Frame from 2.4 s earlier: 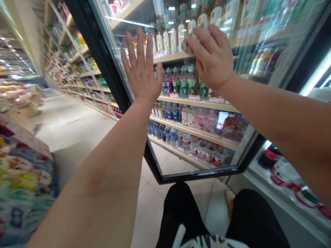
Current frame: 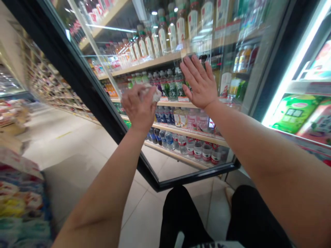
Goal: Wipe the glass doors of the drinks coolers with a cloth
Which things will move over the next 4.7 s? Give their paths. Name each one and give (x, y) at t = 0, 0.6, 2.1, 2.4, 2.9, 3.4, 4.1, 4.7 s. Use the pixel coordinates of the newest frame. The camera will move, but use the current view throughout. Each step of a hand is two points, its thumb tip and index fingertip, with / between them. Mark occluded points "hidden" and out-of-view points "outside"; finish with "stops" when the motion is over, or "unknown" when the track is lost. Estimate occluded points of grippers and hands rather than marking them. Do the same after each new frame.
small crumpled whitish cloth: (149, 94) (159, 95) (181, 108) (170, 90) (177, 106) (173, 96) (174, 89) (163, 85)
left hand: (158, 101)/(156, 89) (165, 109)/(170, 95) (179, 114)/(189, 108) (174, 108)/(183, 99) (174, 112)/(185, 106) (173, 107)/(183, 100) (173, 98)/(178, 92) (152, 99)/(152, 89)
right hand: (184, 86)/(180, 65) (186, 87)/(179, 65) (188, 83)/(179, 65) (187, 84)/(179, 65) (188, 84)/(180, 64) (188, 84)/(180, 66) (180, 84)/(170, 64) (169, 102)/(149, 95)

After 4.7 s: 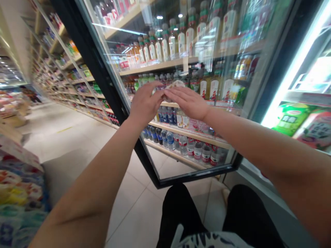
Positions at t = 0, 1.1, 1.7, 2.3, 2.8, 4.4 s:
small crumpled whitish cloth: (175, 87) (188, 39) (184, 58) (194, 35) (190, 44) (229, 55)
left hand: (164, 98)/(164, 90) (168, 74)/(159, 46) (168, 75)/(166, 46) stops
right hand: (178, 102)/(163, 95) (189, 56)/(182, 42) (189, 62)/(179, 50) (197, 52)/(190, 36) (193, 50)/(181, 36) (233, 60)/(227, 44)

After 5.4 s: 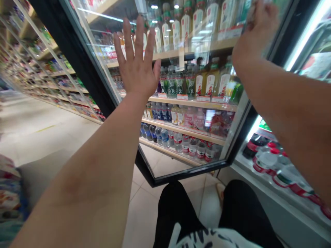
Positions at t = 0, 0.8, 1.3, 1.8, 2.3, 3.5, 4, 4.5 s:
small crumpled whitish cloth: hidden (198, 23) (186, 59) (211, 54) (226, 59) (218, 64) (239, 62) (257, 61)
left hand: (164, 64)/(157, 27) (162, 66)/(155, 27) (158, 68)/(156, 28) (157, 69)/(154, 30) (158, 67)/(155, 29) (158, 69)/(155, 29) (155, 72)/(154, 31) (158, 70)/(155, 28)

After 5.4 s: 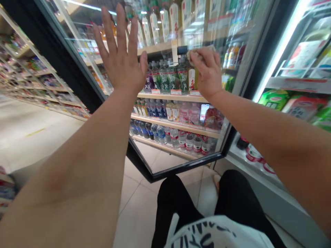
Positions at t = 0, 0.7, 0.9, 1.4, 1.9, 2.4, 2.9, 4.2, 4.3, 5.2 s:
small crumpled whitish cloth: (192, 57) (243, 51) (240, 56) (180, 61) (198, 27) (250, 53) hidden (239, 55) (238, 61) (190, 75)
right hand: (200, 62)/(188, 51) (212, 70)/(208, 59) (226, 59)/(227, 41) (184, 65)/(172, 58) (200, 44)/(191, 25) (248, 67)/(251, 54) unknown

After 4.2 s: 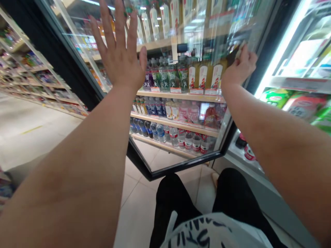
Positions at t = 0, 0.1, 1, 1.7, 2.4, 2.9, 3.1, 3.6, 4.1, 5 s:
small crumpled whitish cloth: (240, 52) (239, 59) (191, 73) (236, 55) (183, 82) (205, 60) (220, 87) (240, 63) (200, 65) (154, 44)
left hand: (143, 60)/(136, 11) (143, 61)/(136, 11) (142, 58)/(136, 13) (144, 58)/(136, 12) (146, 56)/(136, 12) (147, 53)/(136, 14) (148, 54)/(136, 13) (145, 56)/(136, 13) (148, 52)/(136, 12) unknown
right hand: (238, 64)/(242, 46) (237, 68)/(242, 50) (188, 81)/(178, 77) (235, 64)/(237, 49) (184, 98)/(175, 95) (206, 75)/(197, 63) (218, 91)/(215, 77) (239, 73)/(238, 57) (195, 78)/(185, 74) (161, 52)/(152, 45)

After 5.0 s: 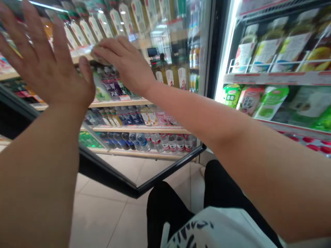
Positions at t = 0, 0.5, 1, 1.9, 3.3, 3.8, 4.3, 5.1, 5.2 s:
small crumpled whitish cloth: (99, 54) (129, 90) (140, 73) (197, 75) (162, 65) (200, 71) (202, 82) (138, 65) (139, 74)
right hand: (110, 62)/(98, 55) (131, 106)/(120, 104) (140, 78)/(128, 74) (198, 75)/(195, 70) (169, 76)/(161, 65) (199, 78)/(199, 69) (202, 83)/(201, 78) (151, 79)/(136, 73) (147, 85)/(133, 80)

